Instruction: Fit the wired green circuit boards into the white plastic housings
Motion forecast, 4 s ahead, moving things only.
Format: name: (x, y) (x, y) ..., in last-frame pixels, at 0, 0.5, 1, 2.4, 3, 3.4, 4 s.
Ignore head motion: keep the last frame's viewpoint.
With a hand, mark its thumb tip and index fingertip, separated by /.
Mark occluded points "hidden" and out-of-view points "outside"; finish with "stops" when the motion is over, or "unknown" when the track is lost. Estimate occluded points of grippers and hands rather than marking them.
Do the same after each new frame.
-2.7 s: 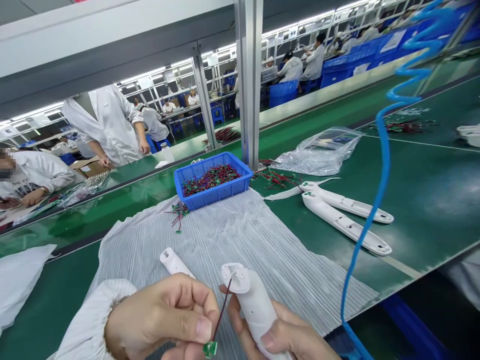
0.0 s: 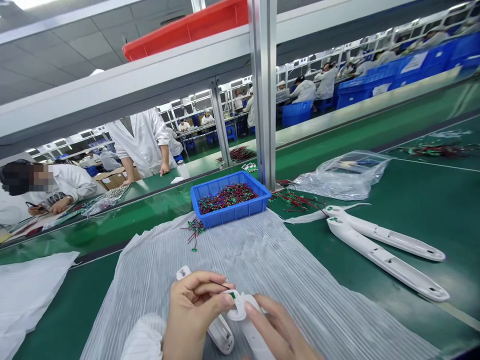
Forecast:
white plastic housing: hidden hidden (340, 258) (370, 275) stops
white plastic housing: (210, 318) (210, 318) (210, 318) (189, 289) (189, 289) (192, 289) (203, 297)
wired green circuit board: (231, 296) (241, 301) (323, 234) hidden hidden hidden hidden
left hand: (234, 293)/(226, 283) (233, 289)/(241, 303) (255, 326)/(249, 353) (191, 228)/(190, 229) (187, 226)/(189, 230) (187, 231)/(189, 233) (191, 232)/(189, 233)

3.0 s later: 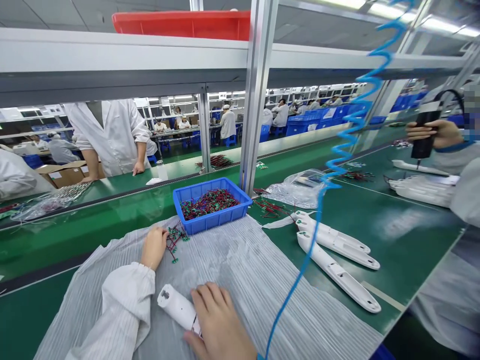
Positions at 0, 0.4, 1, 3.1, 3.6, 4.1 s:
white plastic housing: (186, 312) (189, 312) (222, 328) hidden hidden (285, 341)
wired green circuit board: hidden (172, 238) (173, 238) (238, 281) (238, 284) (238, 293)
left hand: (167, 231)/(168, 235) (167, 236)/(168, 239) (172, 237)/(169, 238) (232, 278)/(236, 290) (234, 281)/(231, 303) (243, 292)/(231, 254)
right hand: (185, 330)/(187, 296) (189, 327)/(190, 301) (219, 349)/(212, 324) unknown

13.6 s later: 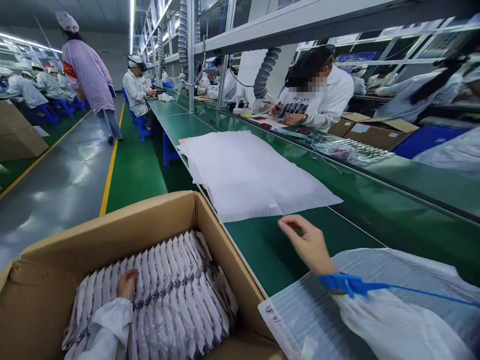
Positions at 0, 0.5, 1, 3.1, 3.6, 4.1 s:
right hand: (282, 221)/(280, 223) (185, 237)/(189, 236) (193, 237)/(198, 234) unknown

